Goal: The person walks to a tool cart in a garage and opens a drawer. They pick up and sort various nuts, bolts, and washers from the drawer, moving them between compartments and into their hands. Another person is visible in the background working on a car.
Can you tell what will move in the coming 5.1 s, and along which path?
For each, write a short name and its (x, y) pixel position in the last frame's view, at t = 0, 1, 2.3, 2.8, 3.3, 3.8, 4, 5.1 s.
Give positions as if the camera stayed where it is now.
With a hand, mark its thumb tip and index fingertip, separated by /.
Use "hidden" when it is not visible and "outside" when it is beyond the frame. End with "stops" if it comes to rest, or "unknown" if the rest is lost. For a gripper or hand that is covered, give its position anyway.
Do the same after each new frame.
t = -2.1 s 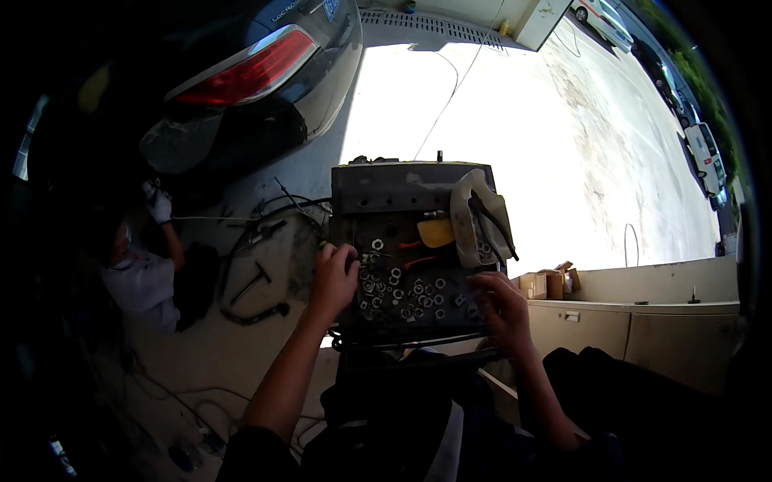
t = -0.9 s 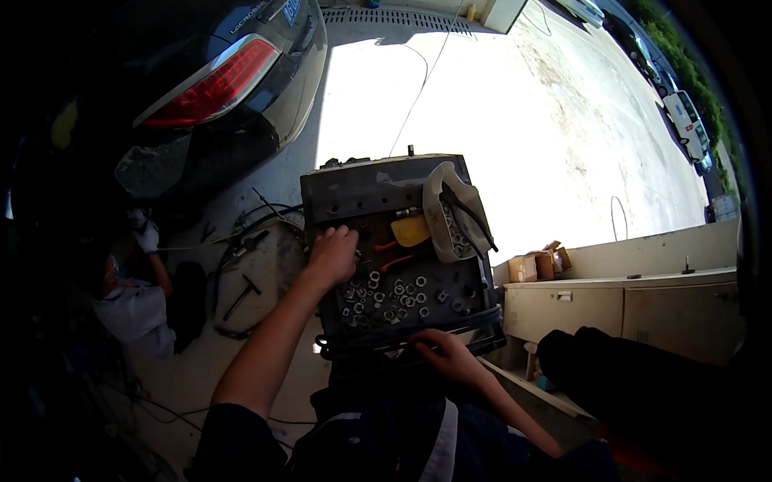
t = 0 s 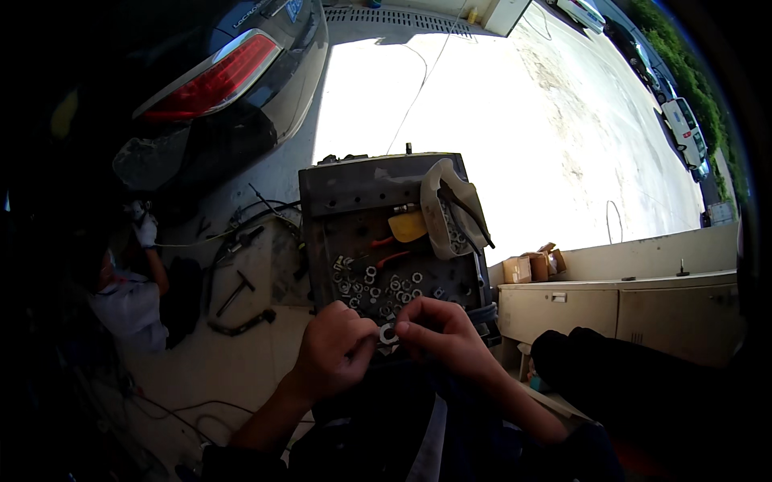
large silver washer: (387, 334) (472, 225) hidden hidden hidden hidden hidden hidden
left hand: (377, 333)/(376, 328) (351, 311)/(358, 343) (355, 272)/(360, 262) (367, 277)/(369, 267) (344, 252)/(346, 261) (366, 305)/(383, 306) (371, 303)/(387, 311) (368, 294)/(378, 303)
right hand: (399, 325)/(399, 330) (478, 238)/(479, 241) (408, 343)/(399, 342) (415, 341)/(405, 341) (427, 304)/(426, 292) (402, 308)/(408, 301) (408, 307)/(412, 302) (403, 294)/(409, 289)

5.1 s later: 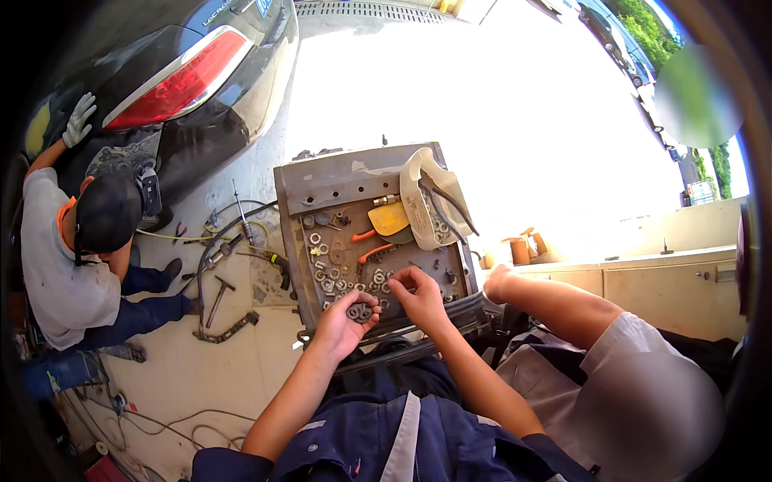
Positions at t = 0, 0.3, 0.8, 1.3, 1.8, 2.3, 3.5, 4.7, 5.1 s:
handful of metal washers: (359, 312) (354, 314) (360, 307) (334, 309) (366, 314) (347, 334) (335, 337) hidden (353, 348)
left hand: (353, 291)/(364, 299) (353, 292)/(359, 303) (362, 280)/(370, 292) (338, 283)/(336, 300) (357, 288)/(368, 302) (344, 300)/(348, 322) (330, 313)/(348, 325) (362, 310)/(369, 329) (360, 310)/(363, 336)
right hand: (388, 287)/(394, 282) (392, 285)/(398, 275) (384, 299)/(390, 295) (409, 304)/(409, 293) (391, 303)/(398, 296) (395, 316)/(399, 308) (389, 306)/(392, 294) (385, 314)/(384, 317) (382, 320)/(379, 316)

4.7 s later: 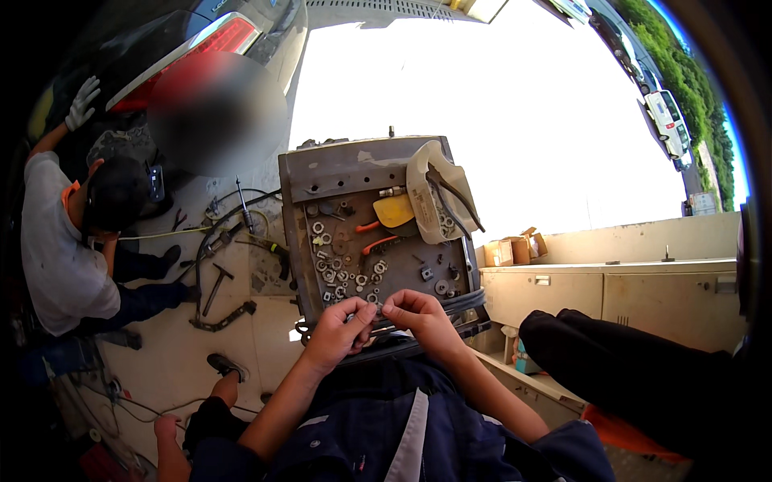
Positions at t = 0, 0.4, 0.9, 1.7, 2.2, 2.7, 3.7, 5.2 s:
left hand: (364, 302)/(371, 322) (362, 302)/(365, 329) (361, 303)/(366, 329) (366, 309)/(369, 333) (364, 305)/(366, 328) (365, 319)/(375, 335) (337, 303)/(354, 317) (315, 233)/(309, 234)
right hand: (387, 307)/(385, 310) (385, 313)/(382, 309) (390, 309)/(381, 313) (389, 319)/(383, 319) (388, 325)/(385, 321) (372, 345)/(377, 338) (367, 323)/(376, 311) (371, 301)/(376, 295)

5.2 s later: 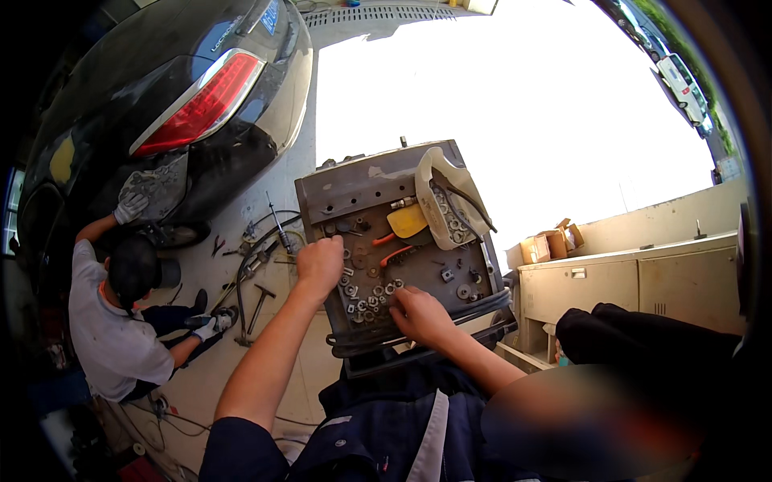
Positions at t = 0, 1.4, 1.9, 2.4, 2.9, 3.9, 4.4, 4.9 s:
handful of metal washers: hidden hidden (364, 351) (343, 347) (349, 342) (335, 340) (345, 337) (359, 342)
left hand: (338, 249)/(332, 251) (350, 293)/(343, 290) (369, 328)/(377, 328) (338, 324)/(347, 332) (338, 319)/(346, 320) (325, 315)/(335, 323) (338, 316)/(348, 317) (354, 311)/(361, 326)
right hand: (394, 310)/(398, 304) (400, 298)/(406, 291) (385, 330)/(388, 322) (358, 289)/(364, 279) (353, 321)/(360, 314) (404, 316)/(410, 303) (408, 298)/(404, 304) (401, 310)/(402, 303)

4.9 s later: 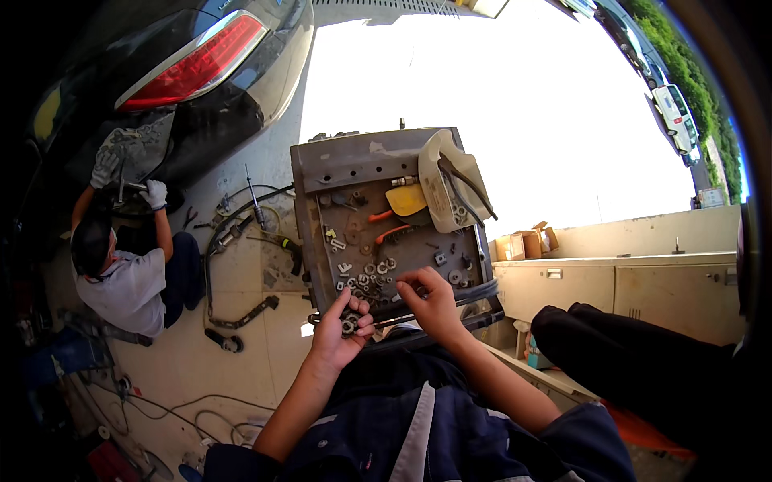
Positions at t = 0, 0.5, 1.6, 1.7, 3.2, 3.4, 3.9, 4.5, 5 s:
handful of metal washers: (349, 322) (337, 325) (351, 327) (349, 327) (336, 320) (339, 316) (314, 322) (339, 311) (332, 317)
left hand: (344, 288)/(351, 305) (330, 292)/(337, 309) (351, 296)/(360, 309) (349, 297)/(357, 311) (328, 296)/(342, 296) (329, 292)/(341, 294) (306, 297)/(316, 304) (328, 285)/(345, 290) (324, 289)/(336, 296)
right hand: (395, 290)/(397, 283) (398, 274)/(402, 261) (402, 279)/(408, 273) (409, 270)/(415, 265) (368, 278)/(371, 265) (355, 301)/(359, 292) (365, 291)/(366, 273) (351, 316)/(357, 293) (377, 283)/(377, 268)

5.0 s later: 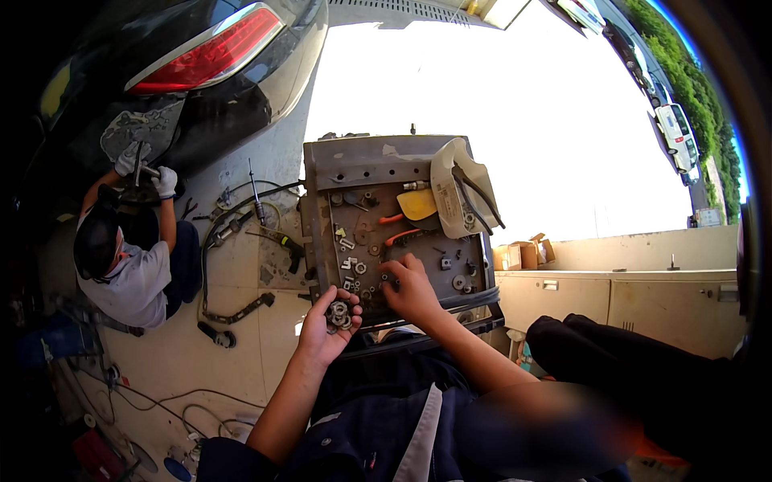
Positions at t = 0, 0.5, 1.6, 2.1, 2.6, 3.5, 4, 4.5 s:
handful of metal washers: (338, 316) (338, 315) (348, 308) (317, 313) (319, 316) stops
left hand: (331, 287)/(343, 295) (332, 289)/(343, 295) (340, 280)/(349, 291) (310, 285)/(318, 299) (312, 289)/(319, 302) stops
right hand: (383, 284)/(384, 270) (371, 279)/(369, 263) (391, 273)/(392, 267) (395, 312)/(394, 306) (364, 303)/(367, 286) (413, 275)/(411, 261) (383, 292)/(393, 278) (386, 286)/(391, 285)

